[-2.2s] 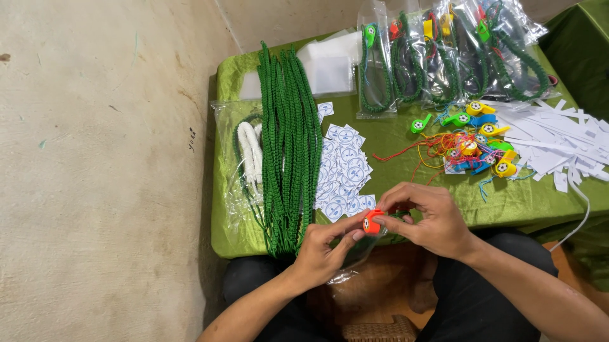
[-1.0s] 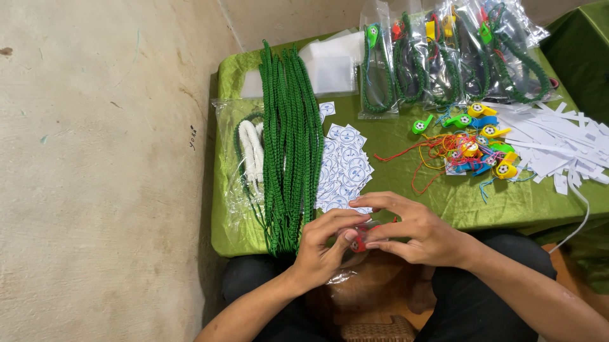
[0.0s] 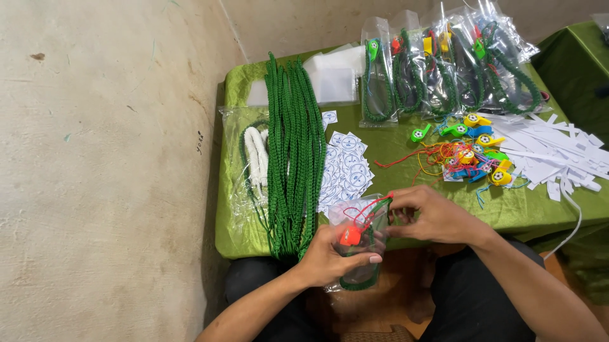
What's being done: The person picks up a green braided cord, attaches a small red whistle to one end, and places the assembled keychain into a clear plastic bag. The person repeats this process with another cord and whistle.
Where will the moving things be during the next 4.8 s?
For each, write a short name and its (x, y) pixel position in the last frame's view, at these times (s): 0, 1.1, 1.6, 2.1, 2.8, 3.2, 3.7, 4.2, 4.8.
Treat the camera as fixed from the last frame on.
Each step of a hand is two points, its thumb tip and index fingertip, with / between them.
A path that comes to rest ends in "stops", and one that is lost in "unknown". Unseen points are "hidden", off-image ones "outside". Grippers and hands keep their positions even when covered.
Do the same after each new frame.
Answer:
clear plastic bag: (358, 247) (349, 249) (349, 247) (342, 248) (343, 240) (344, 236) (340, 240) (344, 207) (364, 209)
green braided cord with red whistle: (358, 241) (347, 242) (348, 239) (340, 234) (341, 233) (343, 232) (340, 232) (346, 215) (365, 209)
left hand: (376, 260)/(374, 245) (368, 263)/(370, 238) (366, 258)/(368, 233) (359, 255)/(359, 236) (361, 254)/(359, 230) (362, 252)/(360, 235) (359, 244)/(356, 220) (365, 260)/(361, 217) (367, 257)/(370, 225)
right hand: (388, 235)/(374, 220) (393, 205)/(376, 202) (370, 165)/(350, 152) (375, 217)/(378, 209) (389, 170)/(379, 155) (385, 179)/(368, 176) (356, 212)/(363, 196) (360, 185)/(365, 184) (387, 192)/(386, 186)

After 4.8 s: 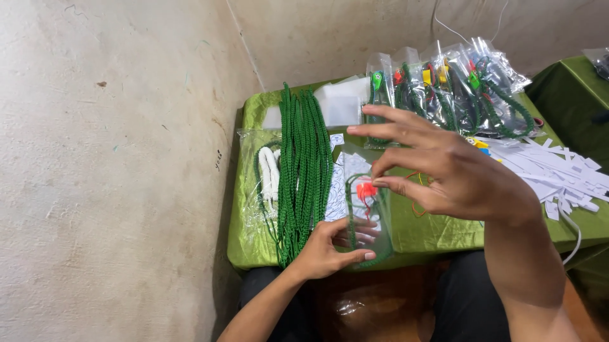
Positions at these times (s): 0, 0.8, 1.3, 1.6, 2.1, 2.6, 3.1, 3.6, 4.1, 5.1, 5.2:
clear plastic bag: (366, 211) (334, 177) (372, 119) (458, 68) (469, 93) stops
green braided cord with red whistle: (367, 211) (340, 193) (371, 126) (459, 63) (467, 93) stops
bagged green cord with green whistle: (501, 101) (501, 101) (501, 101) (501, 101) (501, 101) (500, 89) (501, 81) (501, 83) (498, 82) (505, 88) (505, 88)
left hand: (370, 258)/(373, 229) (354, 228)/(344, 231) (349, 217)/(325, 173) (352, 227)/(334, 178) (355, 230)/(342, 184) (353, 226)/(348, 195) (352, 225)/(349, 197) (344, 219)/(343, 203) (284, 157)/(279, 153) (286, 147)/(279, 143) (285, 144)/(275, 137)
right hand: (384, 189)/(383, 184) (374, 225)/(374, 218) (396, 166)/(391, 163) (461, 116)/(462, 104) (492, 114)/(493, 108) (498, 108)/(497, 107) (501, 120)/(492, 107) (513, 106)/(511, 97) (497, 105)/(497, 100) (463, 116)/(463, 109) (461, 117)/(461, 110)

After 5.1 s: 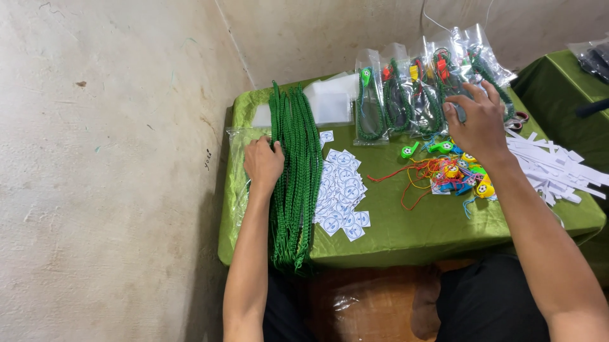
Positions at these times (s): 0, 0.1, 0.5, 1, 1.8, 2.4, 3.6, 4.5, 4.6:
green braided cord: (273, 143) (270, 141) (291, 161) (370, 217) (384, 204) (359, 211) (340, 226) stops
left hand: (275, 145)/(268, 142) (274, 142)/(264, 136) (309, 165)/(294, 146) (382, 244)/(365, 188) (399, 258)/(375, 199) (328, 193)/(340, 181) (318, 193)/(330, 194) (315, 189)/(330, 193) (312, 186)/(329, 185)
right hand: (448, 109)/(449, 102) (446, 110)/(446, 103) (404, 146)/(394, 144) (381, 175)/(362, 162) (383, 166)/(376, 131) (364, 212)/(344, 210) (344, 249)/(335, 209) (346, 250)/(332, 209) (346, 246)/(335, 204)

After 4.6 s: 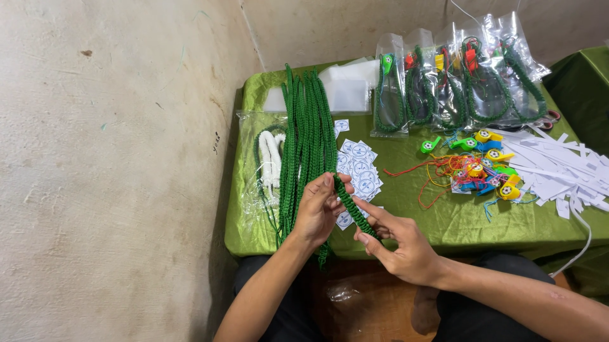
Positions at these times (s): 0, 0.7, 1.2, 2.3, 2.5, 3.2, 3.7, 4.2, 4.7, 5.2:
green braided cord: (358, 217) (363, 208) (366, 206) (361, 202) (363, 203) (366, 207) (366, 201) (359, 200) (351, 198) (352, 198)
left hand: (330, 178)/(347, 178) (343, 186)/(360, 179) (354, 193)/(367, 186) (355, 193)/(358, 171) (359, 193)/(360, 174) (364, 192)/(364, 178) (365, 201)/(358, 167) (353, 181)/(351, 171) (342, 173)/(341, 167) (347, 177)/(345, 168)
right hand: (363, 243)/(354, 198) (365, 234)/(365, 196) (366, 233)/(369, 199) (366, 226)/(368, 203) (369, 221)/(368, 202) (370, 216)/(365, 218) (371, 213)/(363, 206) (367, 220)/(360, 208) (360, 233)/(354, 208) (360, 230)/(354, 206)

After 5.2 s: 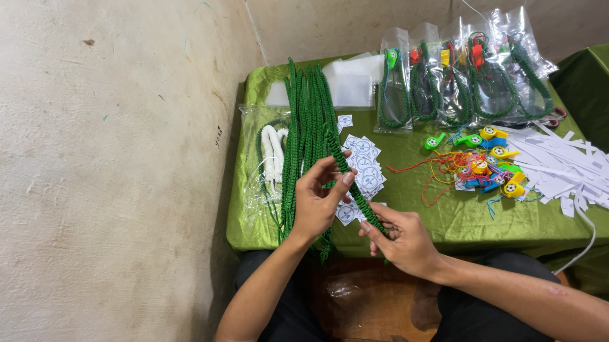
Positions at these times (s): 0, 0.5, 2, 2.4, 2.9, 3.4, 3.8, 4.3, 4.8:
green braided cord: (357, 194) (361, 193) (339, 186) (341, 187) (329, 190) (323, 185) (333, 178) (344, 176) (345, 174)
left hand: (352, 173)/(350, 164) (365, 214)/(359, 188) (306, 159)/(315, 140) (326, 165)/(338, 155) (295, 157)/(315, 155) (253, 151)/(275, 146) (248, 158)/(261, 160) (240, 161)/(252, 165) (232, 159)/(245, 165)
right hand: (364, 226)/(358, 203) (370, 223)/(362, 206) (367, 230)/(356, 209) (369, 223)/(361, 197) (364, 224)/(356, 205) (385, 212)/(374, 201) (407, 202)/(396, 182) (424, 197)/(412, 174) (429, 194)/(419, 173)

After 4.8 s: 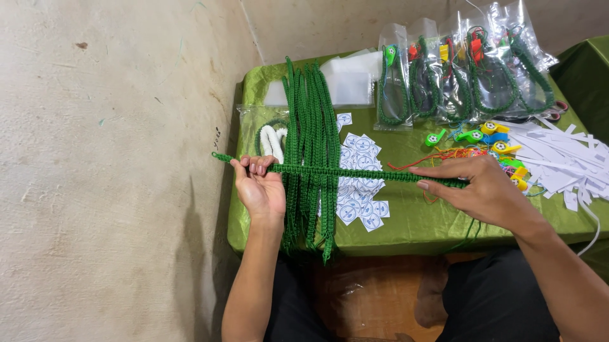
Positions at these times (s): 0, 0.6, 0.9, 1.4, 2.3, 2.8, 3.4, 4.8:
green braided cord: (343, 172) (334, 172) (331, 177) (320, 218) (319, 212) (317, 213) (317, 214) (320, 208)
tangle of colored whistles with strings: (488, 149) (488, 149) (488, 149) (488, 149) (488, 149) (488, 149) (468, 157) hidden
left hand: (229, 159)/(242, 165) (206, 165)/(220, 159) (201, 170)/(213, 164) (217, 163)/(215, 150) (313, 203)/(323, 208) (307, 202)/(317, 206) (308, 201)/(319, 207) (314, 196)/(326, 202)
right hand: (428, 191)/(417, 170) (433, 185)/(436, 173) (434, 191)/(442, 191) (436, 260)/(435, 255) (477, 155)/(466, 146) (493, 165)/(495, 160) (481, 162)/(487, 149) unknown

